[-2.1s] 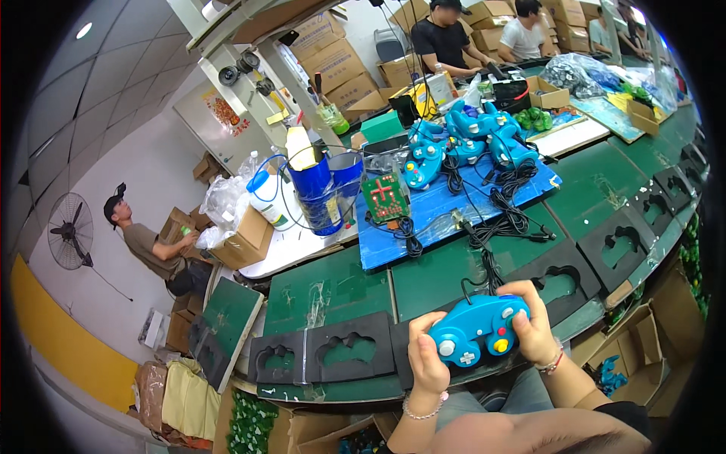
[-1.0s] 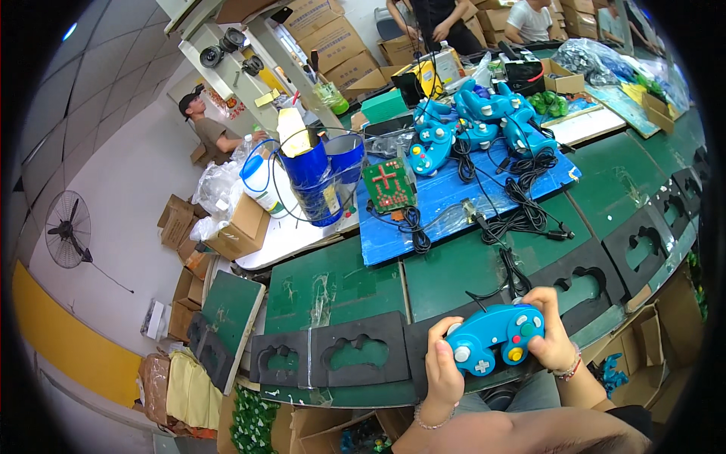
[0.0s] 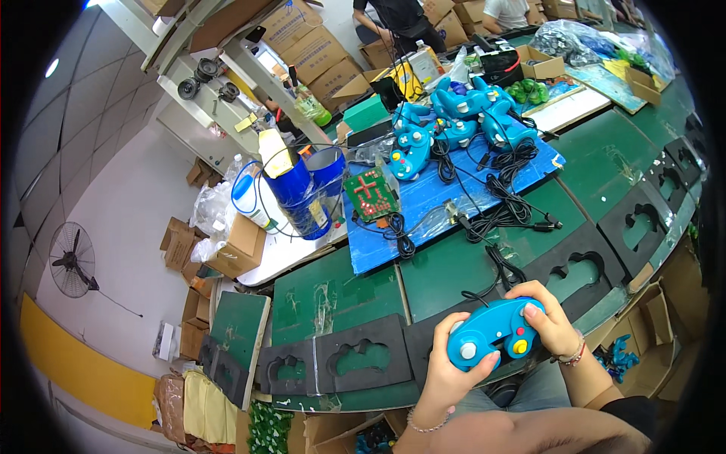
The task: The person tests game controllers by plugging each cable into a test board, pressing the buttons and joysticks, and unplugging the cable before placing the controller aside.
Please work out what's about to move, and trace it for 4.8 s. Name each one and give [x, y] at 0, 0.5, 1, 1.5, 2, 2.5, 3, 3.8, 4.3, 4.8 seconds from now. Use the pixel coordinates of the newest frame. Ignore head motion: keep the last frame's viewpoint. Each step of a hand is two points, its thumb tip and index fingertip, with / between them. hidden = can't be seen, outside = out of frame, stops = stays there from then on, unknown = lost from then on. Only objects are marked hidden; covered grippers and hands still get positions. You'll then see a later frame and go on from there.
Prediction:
teal wired game controller: [493, 327] [493, 326] [495, 328] [470, 332] [466, 329] [468, 327] [478, 326] [490, 321] [499, 321] [523, 350]
left hand: [495, 356]/[462, 315] [475, 338]/[468, 311] [470, 345]/[462, 317] [470, 349]/[439, 320] [466, 346]/[436, 320] [470, 347]/[438, 321] [480, 346]/[447, 318] [491, 342]/[459, 313] [499, 343]/[469, 312] [526, 371]/[499, 324]
right hand: [524, 311]/[510, 297] [517, 324]/[512, 297] [520, 354]/[514, 293] [488, 361]/[487, 301] [487, 361]/[492, 294] [492, 362]/[492, 290] [499, 323]/[485, 265] [476, 236]/[482, 230] [480, 249]/[488, 249] [536, 369]/[535, 321]

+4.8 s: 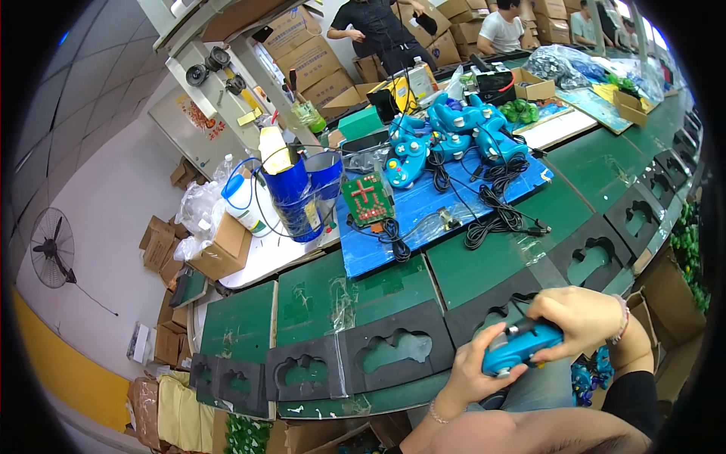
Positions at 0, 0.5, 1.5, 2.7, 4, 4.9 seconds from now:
teal wired game controller: [522, 345] [619, 363] hidden hidden hidden hidden
teal wired game controller: [456, 117] [456, 117] [456, 117] [456, 117] [476, 250] [420, 384]
left hand: [523, 368]/[498, 321] [511, 344]/[495, 311] [516, 336]/[515, 314] outside [462, 351]/[441, 322] [414, 399]/[387, 364]
right hand: [536, 361]/[533, 316] [628, 378]/[634, 328] [621, 345]/[625, 346] [466, 219]/[462, 207] [414, 48]/[409, 56] [509, 234]/[480, 211]

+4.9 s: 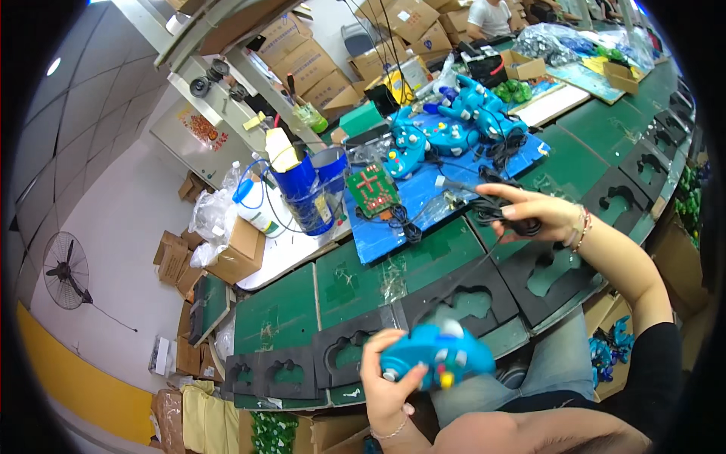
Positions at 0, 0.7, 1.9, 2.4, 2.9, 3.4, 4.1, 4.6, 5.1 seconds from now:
teal wired game controller: [437, 354] [415, 336] [467, 324] [484, 329] [483, 342] [485, 342] [484, 345] [480, 342] [487, 339]
left hand: [433, 369]/[405, 338] [412, 350]/[413, 374] [473, 344]/[428, 334] [477, 350]/[479, 354] [475, 370]/[484, 371] [481, 372]/[483, 370] [475, 366]/[475, 369] [469, 357]/[465, 362] [486, 364]/[462, 356]
right hand: [506, 204]/[478, 187] [536, 196]/[522, 206] [464, 200]/[462, 212] [474, 308]/[470, 304] [492, 322]/[482, 323] [495, 319]/[486, 319] [488, 319]/[479, 320] [486, 316]/[479, 317] [489, 315]/[486, 311]

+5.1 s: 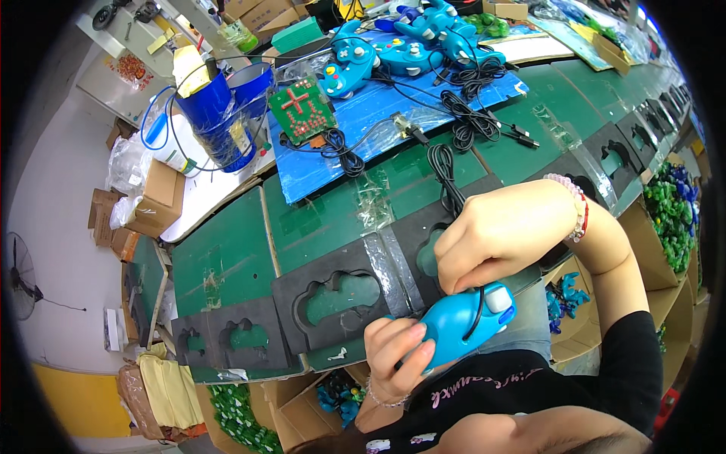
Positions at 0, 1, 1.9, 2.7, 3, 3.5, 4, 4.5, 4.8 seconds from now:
teal wired game controller: [462, 322] [449, 264] [434, 267] [426, 264] [434, 263] [448, 272] [448, 271] [455, 266] [468, 261]
left hand: [455, 346]/[428, 344] [449, 281]/[399, 255] [425, 283]/[382, 266] [436, 293]/[368, 252] [439, 294]/[375, 255] [454, 304]/[390, 281] [443, 300]/[380, 275] [456, 293]/[395, 268] [483, 295]/[423, 263]
right hand: [467, 292]/[462, 286] [478, 256]/[471, 229] [456, 261]/[456, 232] [464, 243]/[449, 221] [465, 244]/[444, 226] [477, 267]/[442, 225] [489, 237]/[444, 222] [475, 276]/[453, 214] [480, 271]/[460, 209]

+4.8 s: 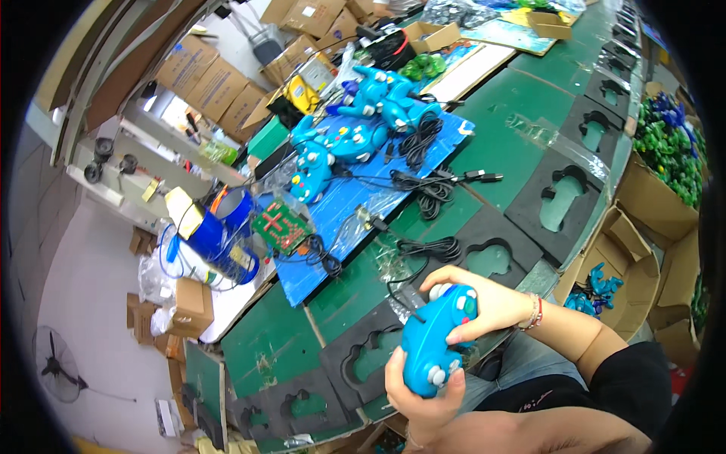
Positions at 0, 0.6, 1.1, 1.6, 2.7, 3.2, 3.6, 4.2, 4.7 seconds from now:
teal wired game controller: [437, 337] [430, 320] [427, 328] [427, 328] [421, 324] [418, 300] [411, 300] [583, 308] hidden
left hand: [457, 363]/[392, 350] [418, 340]/[394, 313] [416, 353]/[383, 324] [431, 348]/[391, 326] [423, 343]/[385, 326] [397, 334]/[373, 321] [398, 332]/[374, 318] [489, 379]/[494, 377] [474, 387]/[474, 387]
right hand: [449, 343]/[426, 288] [464, 343]/[440, 268] [457, 357]/[435, 282] [463, 353]/[434, 284] [460, 337]/[422, 276] [387, 235]/[388, 219] [388, 234]/[387, 219] [595, 307]/[595, 286] [577, 326]/[575, 316]

